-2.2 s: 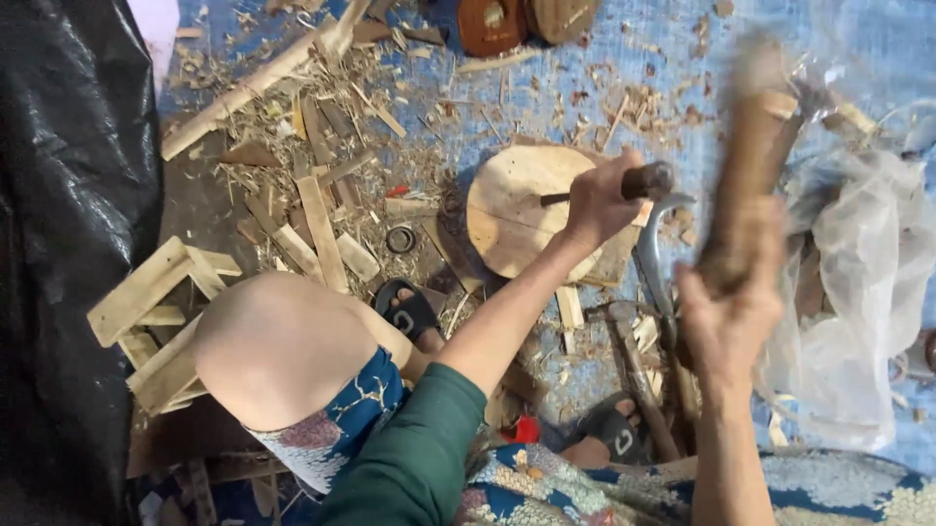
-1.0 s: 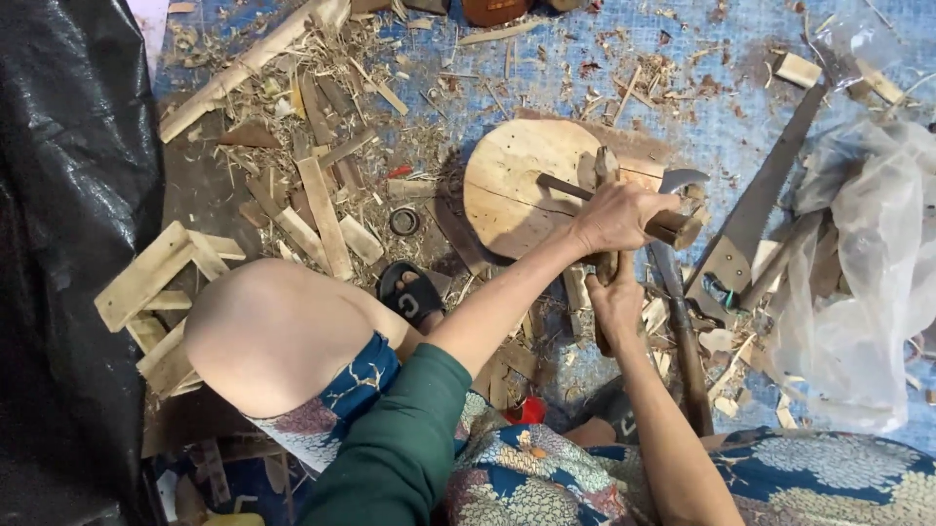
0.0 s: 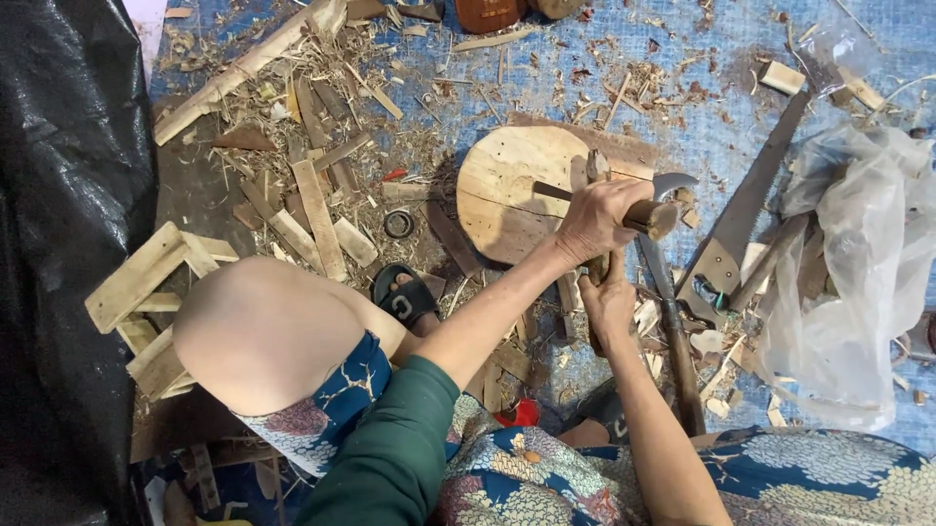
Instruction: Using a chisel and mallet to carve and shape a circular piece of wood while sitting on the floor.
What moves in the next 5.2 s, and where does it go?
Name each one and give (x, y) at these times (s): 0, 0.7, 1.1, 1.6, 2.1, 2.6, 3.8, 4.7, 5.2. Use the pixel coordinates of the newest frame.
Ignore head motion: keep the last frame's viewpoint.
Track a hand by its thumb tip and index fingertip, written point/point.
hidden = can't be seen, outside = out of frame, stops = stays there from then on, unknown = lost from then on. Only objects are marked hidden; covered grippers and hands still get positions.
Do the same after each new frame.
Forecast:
wooden-handled chisel: (603, 206) (537, 140) (497, 130) (494, 130) (499, 133) (501, 135) (499, 138) (514, 142) (518, 134)
wooden club mallet: (598, 254) (598, 247) (598, 244) (598, 245) (598, 245) (598, 244) (597, 244) (607, 192) (625, 146)
left hand: (642, 215)/(657, 200) (576, 121)/(572, 108) (524, 100)/(508, 93) (520, 101)/(503, 93) (523, 106)/(510, 101) (527, 108)/(512, 102) (527, 111)/(512, 106) (546, 119)/(529, 115) (546, 111)/(535, 111)
right hand: (583, 284)/(609, 245) (588, 281)/(622, 228) (587, 280)/(620, 228) (586, 280)/(619, 228) (587, 281)/(620, 227) (587, 279)/(619, 227) (587, 280)/(621, 227) (591, 230)/(625, 159) (607, 197)/(652, 106)

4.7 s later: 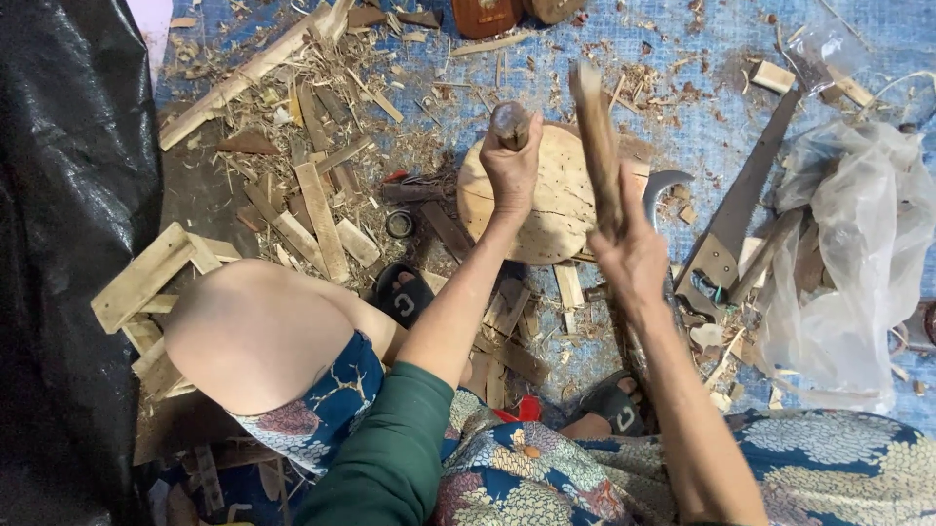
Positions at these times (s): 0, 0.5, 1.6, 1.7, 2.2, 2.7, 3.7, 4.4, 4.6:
wooden-handled chisel: (512, 142) (516, 134) (494, 137) (494, 138) (495, 138) (496, 140) (533, 126) stops
wooden club mallet: (605, 190) (621, 143) (602, 249) (602, 249) (602, 247) (600, 247) (622, 120) (594, 127) (645, 120)
left hand: (543, 118)/(527, 115) (543, 111)/(532, 111) (521, 97)/(504, 116) (523, 99)/(505, 115) (525, 99)/(508, 119) (528, 103)/(512, 117) (565, 105)/(557, 95) (557, 115)/(550, 103) (561, 104)/(556, 99)
right hand: (590, 227)/(622, 157) (605, 194)/(647, 102) (577, 268)/(617, 217) (576, 270)/(615, 218) (578, 269)/(617, 217) (576, 271)/(614, 219) (623, 165)/(621, 93) (606, 170)/(613, 73) (617, 139)/(698, 53)

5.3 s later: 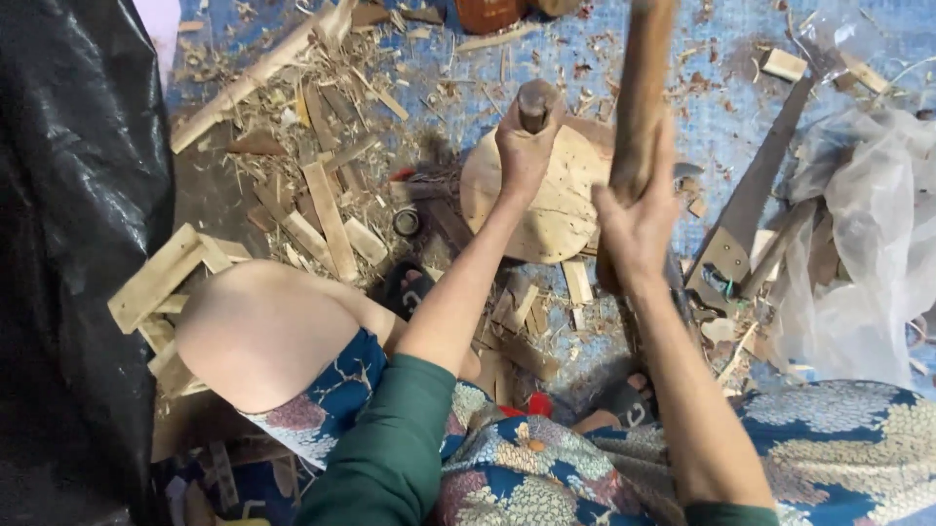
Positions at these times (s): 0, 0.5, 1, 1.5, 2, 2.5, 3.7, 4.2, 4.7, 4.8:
wooden-handled chisel: (532, 124) (506, 86) (525, 119) (539, 126) (548, 133) (554, 133) (454, 151) (448, 166) (487, 143) (498, 142)
wooden club mallet: (633, 146) (599, 223) (602, 220) (616, 187) (655, 129) (605, 148) (575, 223) (576, 225) (612, 215) (610, 216)
round pale wooden slab: (531, 191) (531, 191) (531, 191) (531, 191) (531, 191) (531, 191) (531, 191) (524, 207) (558, 192) (554, 191)
left hand: (562, 109)/(548, 89) (527, 52)/(518, 49) (554, 104)/(546, 115) (576, 121)/(567, 124) (589, 131)/(576, 118) (589, 136)/(587, 110) (446, 113)/(455, 131) (471, 166)/(460, 170) (519, 122)/(507, 124) (531, 110)/(520, 112)
right hand: (598, 193)/(673, 114) (579, 251)/(622, 204) (584, 247)/(626, 198) (580, 215)/(648, 153) (621, 174)/(697, 93) (605, 202)/(635, 118) (546, 240)/(591, 192) (549, 239)/(592, 195) (580, 225)/(633, 188) (578, 223)/(630, 186)

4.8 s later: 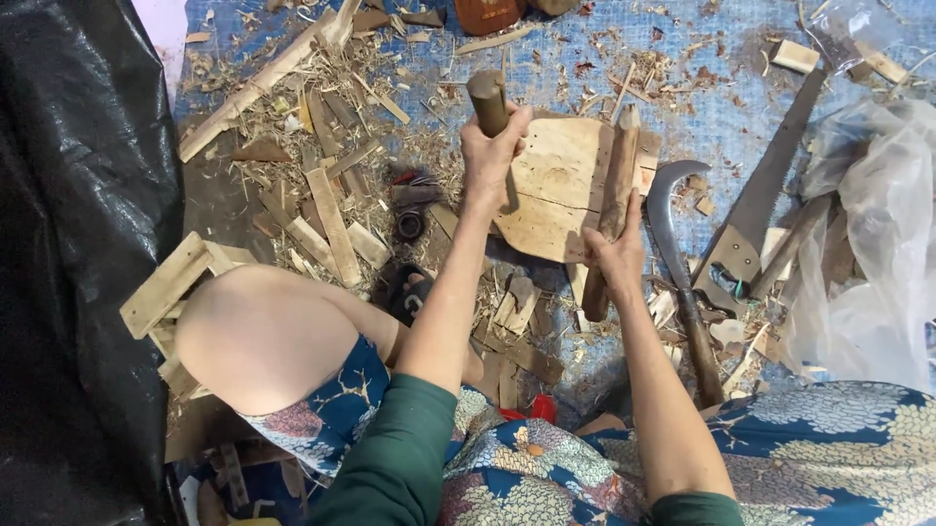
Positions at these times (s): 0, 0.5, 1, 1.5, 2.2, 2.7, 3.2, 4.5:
wooden-handled chisel: (497, 142) (591, 205) (603, 216) (600, 211) (594, 183) (597, 187) (588, 189) (583, 230)
wooden club mallet: (613, 215) (622, 206) (607, 209) (608, 204) (724, 233) (648, 257) (727, 227) (602, 258)
left hand: (529, 109)/(519, 111) (632, 205)/(636, 192) (659, 234)/(645, 232) (657, 229)/(643, 228) (637, 172)/(627, 177) (637, 180)/(631, 184) (633, 179)/(629, 181) (631, 236)/(620, 241)
right hand: (580, 222)/(633, 184) (588, 217)/(643, 180) (598, 215)/(662, 184) (600, 211)/(671, 186) (634, 269)/(747, 258) (612, 277)/(677, 219) (642, 268)/(745, 240) (585, 285)/(604, 285)

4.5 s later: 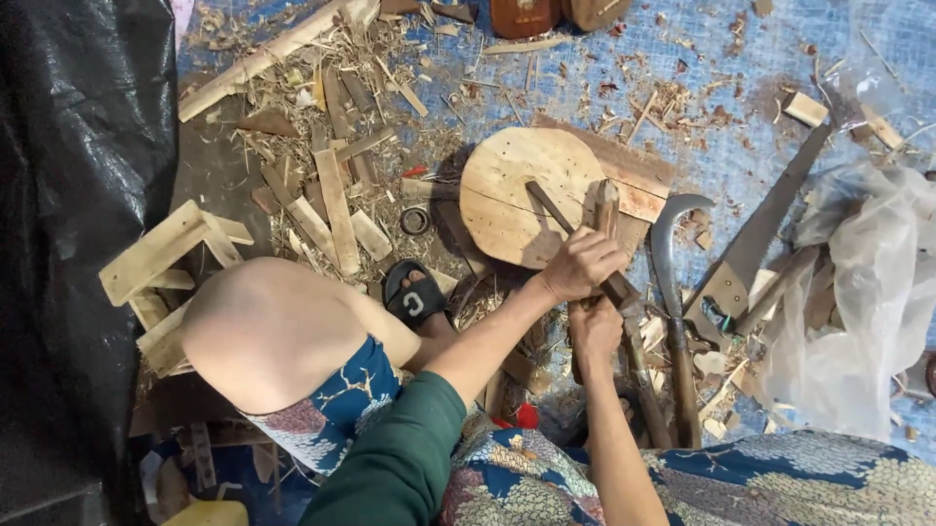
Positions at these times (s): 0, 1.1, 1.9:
wooden-handled chisel: (582, 248) (500, 220) (618, 240)
wooden club mallet: (594, 278) (614, 279) (610, 290)
round pale wooden slab: (532, 197) (570, 201) (573, 202)
left hand: (628, 260)/(616, 263) (507, 174)/(491, 175) (664, 270)/(653, 249)
right hand: (574, 301)/(592, 304) (593, 304)/(644, 263) (588, 303)/(618, 279)

